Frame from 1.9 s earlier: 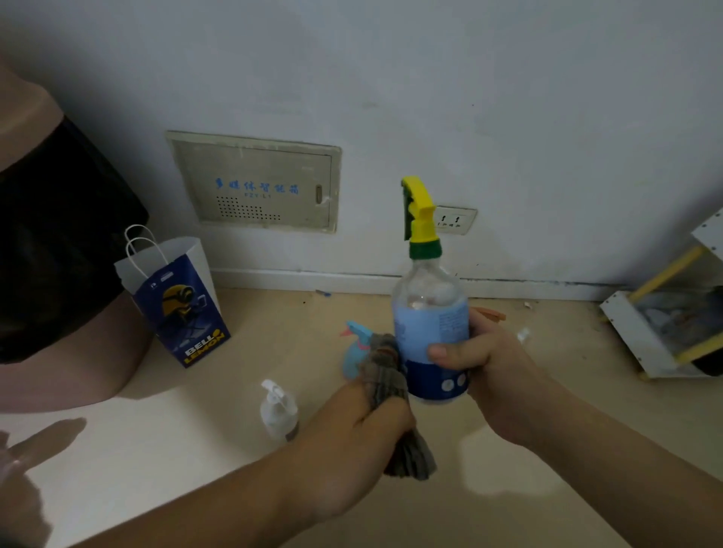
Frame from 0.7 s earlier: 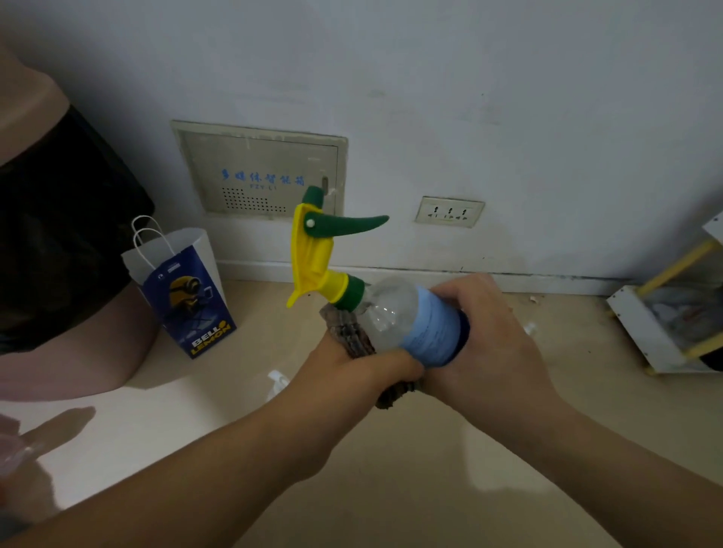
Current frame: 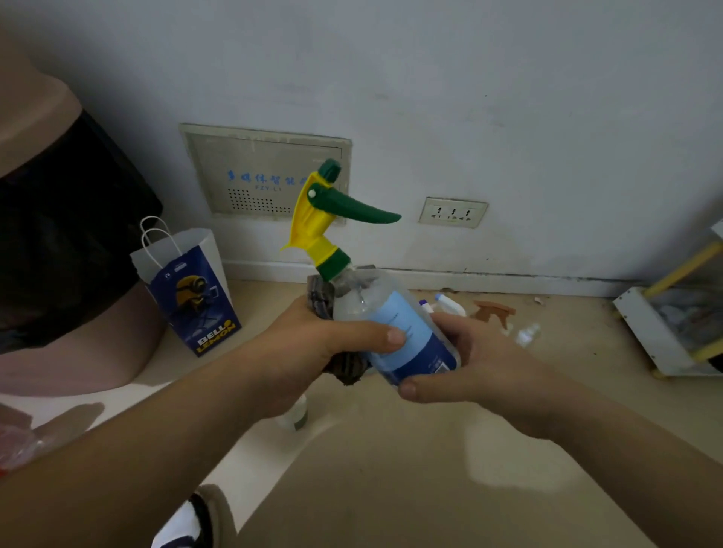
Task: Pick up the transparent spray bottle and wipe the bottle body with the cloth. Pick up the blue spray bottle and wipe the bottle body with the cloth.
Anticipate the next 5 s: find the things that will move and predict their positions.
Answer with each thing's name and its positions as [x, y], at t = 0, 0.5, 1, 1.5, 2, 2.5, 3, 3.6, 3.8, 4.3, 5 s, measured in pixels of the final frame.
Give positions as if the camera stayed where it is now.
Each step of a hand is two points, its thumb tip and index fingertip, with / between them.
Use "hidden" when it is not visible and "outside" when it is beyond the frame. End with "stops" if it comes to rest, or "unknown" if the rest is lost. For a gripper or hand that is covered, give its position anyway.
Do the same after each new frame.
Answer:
transparent spray bottle with yellow-green trigger: [382, 316] [403, 319] [407, 353] [415, 353] [412, 351] [357, 393] [334, 369] hidden hidden hidden hidden
gray-brown striped cloth: [337, 322] [370, 332] [355, 338] [374, 353] [365, 442] [320, 435] [318, 392] [346, 352] [350, 352] [358, 351] [340, 352]
blue spray bottle with pink trigger: [359, 341] [359, 341] [359, 341] [359, 341] [359, 341] [359, 341] [359, 341] [359, 341] [363, 335] [366, 335] [369, 309]
left hand: [399, 341]/[402, 312] [403, 321]/[398, 309] [425, 401]/[420, 360] [422, 378]/[428, 349] [376, 401]/[375, 416] [327, 401]/[317, 416] [319, 385]/[319, 399] [352, 361]/[358, 359] [352, 359]/[354, 362] [359, 357]/[365, 360] [355, 302]/[349, 303]
right hand: [402, 394]/[394, 340] [400, 365]/[392, 346] [418, 273]/[399, 300] [428, 268]/[433, 315] [433, 312]/[430, 327] [363, 367]/[362, 381] [322, 375]/[324, 377] [373, 352]/[392, 345] [357, 346]/[379, 331] [365, 339]/[372, 332] [368, 295]/[382, 288]

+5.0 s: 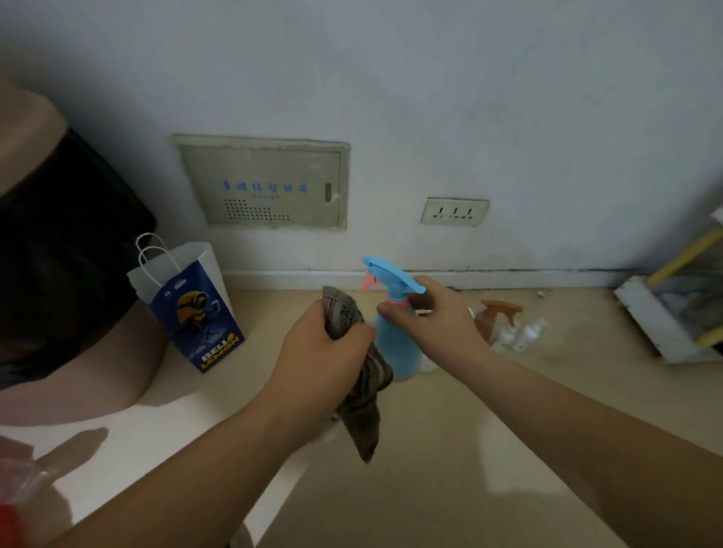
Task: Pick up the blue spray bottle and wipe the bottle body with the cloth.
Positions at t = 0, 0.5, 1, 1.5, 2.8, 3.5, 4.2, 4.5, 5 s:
gray-brown striped cloth: [361, 373] [358, 428] [384, 436] [393, 416] [412, 417] [417, 431] [374, 443] [351, 388] [362, 374]
blue spray bottle with pink trigger: [396, 332] hidden hidden hidden hidden [606, 515] [686, 542] outside hidden
left hand: [373, 318]/[367, 320] [351, 348]/[394, 331] [391, 378]/[430, 345] [394, 365]/[439, 350] [409, 359]/[423, 367] [403, 330]/[412, 363] [384, 336]/[397, 381] [355, 303]/[380, 329] [352, 303]/[386, 318]
right hand: [381, 307]/[395, 298] [449, 394]/[453, 356] [491, 449]/[514, 442] [490, 430]/[498, 410] [465, 392]/[457, 360] [462, 398]/[451, 378] [457, 396]/[461, 396] [473, 377]/[502, 400] [463, 377]/[505, 410]

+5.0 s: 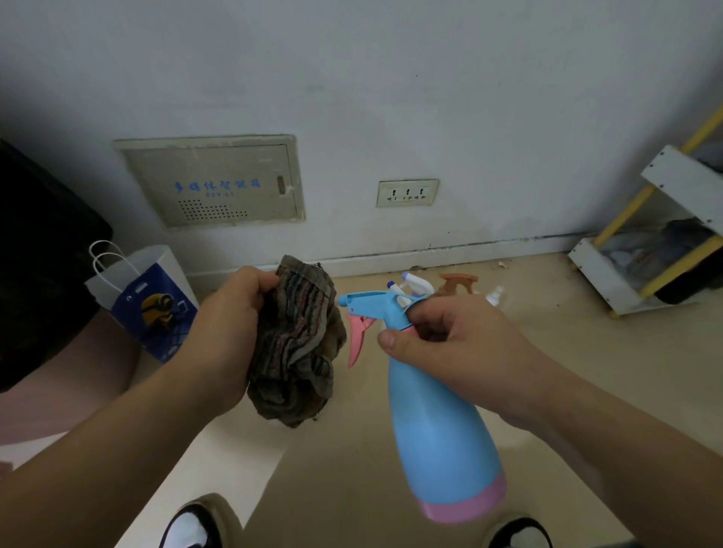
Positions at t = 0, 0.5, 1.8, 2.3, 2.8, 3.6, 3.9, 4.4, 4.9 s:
gray-brown striped cloth: [296, 341] [390, 344] [345, 350] [327, 333] [310, 351] [266, 320] [280, 285] [257, 307] [279, 312]
blue spray bottle with pink trigger: [435, 409] [441, 421] [390, 411] [384, 389] [383, 394] [388, 359] [394, 376] [394, 374] [403, 378]
left hand: [281, 280]/[314, 290] [386, 347]/[406, 287] [349, 309]/[325, 321] [331, 275]/[315, 298] [324, 264]/[310, 292] [268, 218]/[265, 271] [282, 234]/[267, 220] [245, 228]/[232, 223] [273, 265]/[271, 250]
right hand: [383, 333]/[424, 358] [402, 357]/[404, 359] [343, 396]/[353, 379] [343, 371]/[348, 356] [343, 371]/[347, 354] [359, 372]/[351, 330] [362, 395]/[351, 354] [354, 353]/[354, 322] [356, 356]/[364, 322]

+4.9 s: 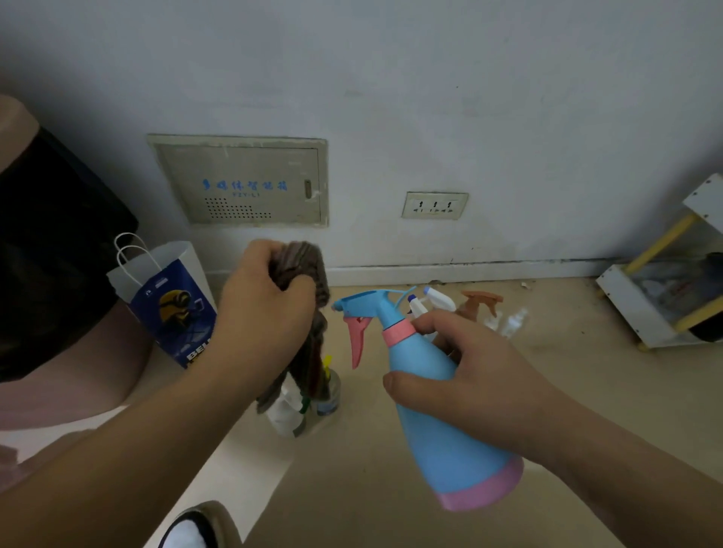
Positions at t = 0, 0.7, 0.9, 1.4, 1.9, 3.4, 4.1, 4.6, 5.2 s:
gray-brown striped cloth: [307, 322] [398, 334] [416, 343] [403, 314] [353, 373] [427, 353] [361, 426] [370, 425] [368, 378]
blue spray bottle with pink trigger: [439, 407] [440, 411] [441, 424] [441, 404] [448, 381] [450, 430] [457, 398] [456, 415] [450, 429]
left hand: [305, 272]/[304, 257] [370, 349]/[394, 334] [380, 358]/[409, 341] [370, 337]/[400, 297] [361, 360]/[370, 363] [391, 366]/[416, 353] [375, 378]/[366, 377] [373, 356]/[358, 374] [363, 313]/[365, 293]
right hand: [389, 378]/[398, 342] [385, 381]/[400, 346] [388, 393]/[399, 362] [391, 377]/[400, 347] [408, 365]/[414, 327] [397, 403]/[411, 375] [418, 373]/[418, 344] [415, 382]/[420, 350] [397, 388]/[410, 364]

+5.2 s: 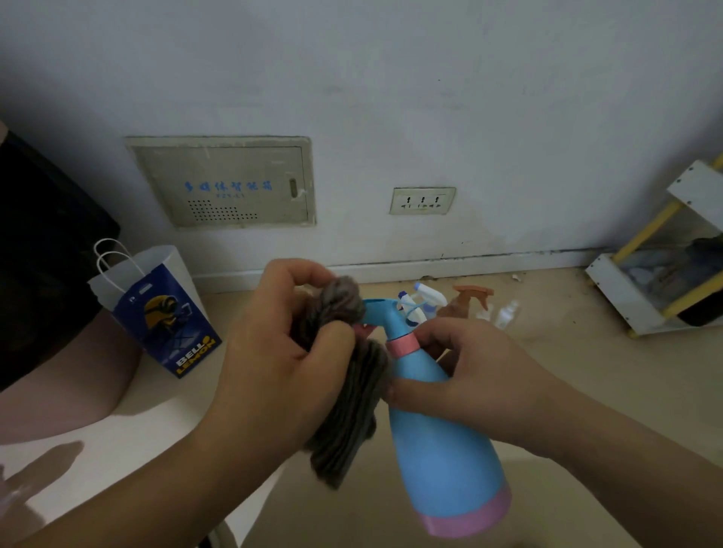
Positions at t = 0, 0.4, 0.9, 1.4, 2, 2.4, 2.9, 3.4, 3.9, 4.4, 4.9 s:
gray-brown striped cloth: [350, 379] [335, 367] [377, 349] [364, 313] [378, 317] [356, 304] [399, 315] [402, 327] [421, 353] [405, 356] [400, 359]
blue spray bottle with pink trigger: [437, 427] [427, 422] [435, 393] [412, 355] [406, 373] [391, 385] [419, 386] [407, 403] [420, 318] [423, 308] [425, 314]
left hand: [344, 313]/[344, 292] [320, 287]/[316, 293] [371, 358]/[369, 353] [395, 315]/[407, 309] [358, 297]/[381, 331] [343, 295]/[338, 271] [413, 352]/[423, 316] [406, 343]/[429, 333] [443, 378]/[419, 306] [420, 360]/[417, 309] [431, 368]/[418, 305]
right hand: [382, 387]/[395, 363] [377, 378]/[387, 364] [398, 354]/[392, 331] [429, 299]/[394, 293] [422, 292]/[402, 294] [419, 304]/[387, 290] [403, 307]/[390, 301] [407, 317]/[391, 305] [400, 310]/[391, 310] [405, 303]/[396, 304] [420, 281]/[411, 294]

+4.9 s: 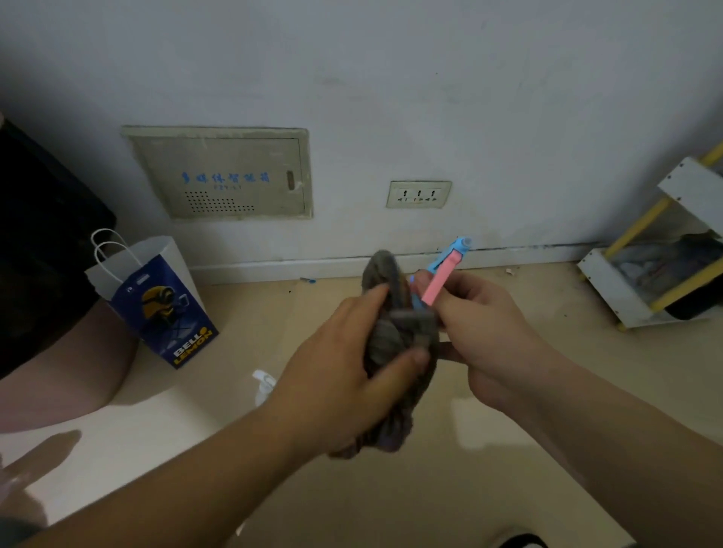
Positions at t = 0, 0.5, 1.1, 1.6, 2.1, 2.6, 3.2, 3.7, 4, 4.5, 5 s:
gray-brown striped cloth: [395, 345] [415, 333] [377, 389] [380, 378] [373, 359] [378, 368] [409, 360] [395, 374] [346, 373] [381, 356] [382, 341]
blue spray bottle with pink trigger: [420, 303] [438, 294] [409, 317] [392, 311] [400, 304] [404, 306] [401, 300] [414, 321] [418, 342] [421, 369] [417, 353]
left hand: [425, 353]/[413, 294] [432, 397]/[414, 312] [409, 376]/[401, 335] [416, 361]/[409, 311] [388, 304]/[393, 296] [387, 310]/[395, 307] [424, 372]/[419, 339] [391, 345]/[395, 331] [349, 356]/[363, 368] [401, 360]/[408, 346] [420, 368]/[415, 346]
right hand: [415, 271]/[407, 283] [415, 274]/[410, 288] [436, 260]/[411, 273] [389, 307]/[380, 303] [406, 286]/[388, 292] [408, 283]/[392, 292] [405, 289]/[392, 302] [418, 281]/[403, 294] [463, 253]/[447, 275] [427, 266]/[422, 292] [418, 266]/[418, 294]

